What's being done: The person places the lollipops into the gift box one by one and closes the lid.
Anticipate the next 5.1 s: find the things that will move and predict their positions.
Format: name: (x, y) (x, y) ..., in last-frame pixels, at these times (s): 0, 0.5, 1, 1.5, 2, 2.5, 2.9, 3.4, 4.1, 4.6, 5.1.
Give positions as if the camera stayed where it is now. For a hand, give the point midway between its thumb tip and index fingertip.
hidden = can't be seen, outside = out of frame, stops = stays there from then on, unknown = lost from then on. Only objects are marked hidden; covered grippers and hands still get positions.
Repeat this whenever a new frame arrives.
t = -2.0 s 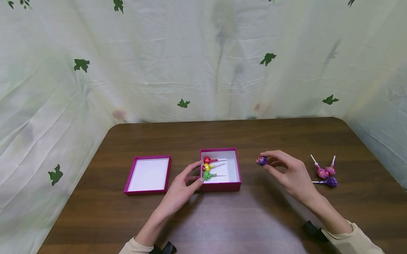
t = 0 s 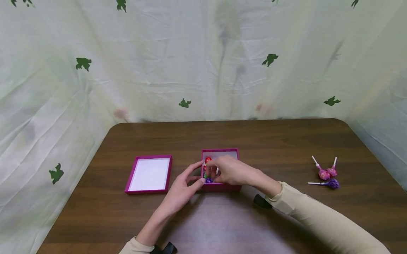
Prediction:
pink lollipop: (324, 174) (324, 174) (324, 174) (324, 174) (324, 174) (324, 174) (324, 174) (324, 173) (316, 169) (305, 169) (296, 169)
right hand: (206, 179) (207, 179) (208, 173) (228, 174) (255, 180) (288, 179) (308, 175) (317, 171) (307, 171) (297, 171) (287, 171)

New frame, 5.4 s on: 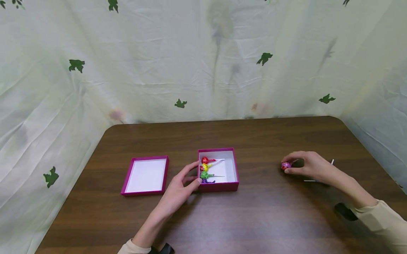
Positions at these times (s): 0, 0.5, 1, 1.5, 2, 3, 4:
pink lollipop: (286, 166) (273, 166) (262, 168) (252, 165) (239, 165) (214, 159) (211, 160)
right hand: (277, 167) (265, 168) (254, 170) (244, 166) (231, 168) (207, 161) (204, 162)

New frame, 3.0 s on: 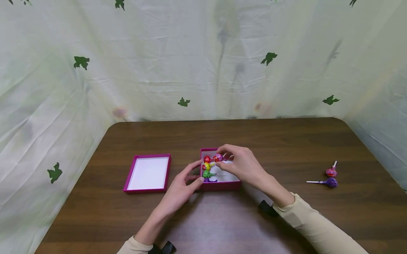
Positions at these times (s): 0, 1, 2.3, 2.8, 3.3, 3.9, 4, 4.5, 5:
right hand: (210, 160) (207, 161) (207, 161) (214, 165) (237, 178) (278, 182) (283, 183) (314, 182) (322, 184)

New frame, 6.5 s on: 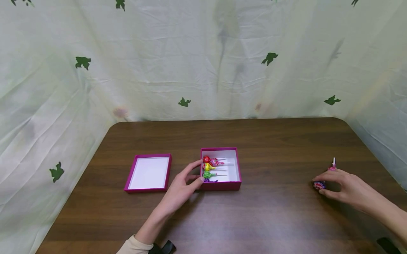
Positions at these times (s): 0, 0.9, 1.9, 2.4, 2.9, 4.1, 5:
purple lollipop: (319, 185) (297, 177) (266, 169) (254, 162) (244, 158) (218, 163) (214, 168)
right hand: (309, 188) (288, 180) (257, 172) (245, 165) (236, 161) (210, 166) (205, 171)

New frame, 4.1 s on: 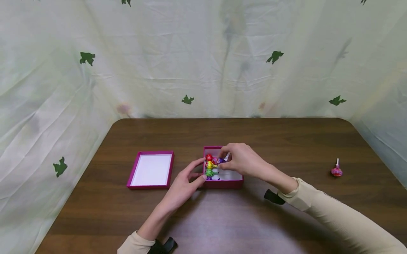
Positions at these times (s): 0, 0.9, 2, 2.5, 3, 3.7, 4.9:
purple lollipop: (221, 162) (217, 166) (217, 168) stops
right hand: (213, 164) (208, 169) (210, 170) (210, 169) (214, 164) (249, 172) (323, 174)

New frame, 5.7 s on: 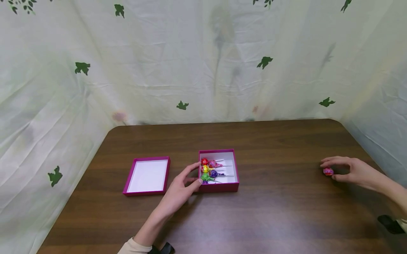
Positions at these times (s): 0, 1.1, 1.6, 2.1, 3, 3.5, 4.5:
pink lollipop: (328, 171) (307, 166) (296, 165) (281, 168) (258, 163) (241, 166) (218, 170)
right hand: (318, 172) (299, 167) (289, 166) (275, 171) (252, 167) (236, 170) (213, 173)

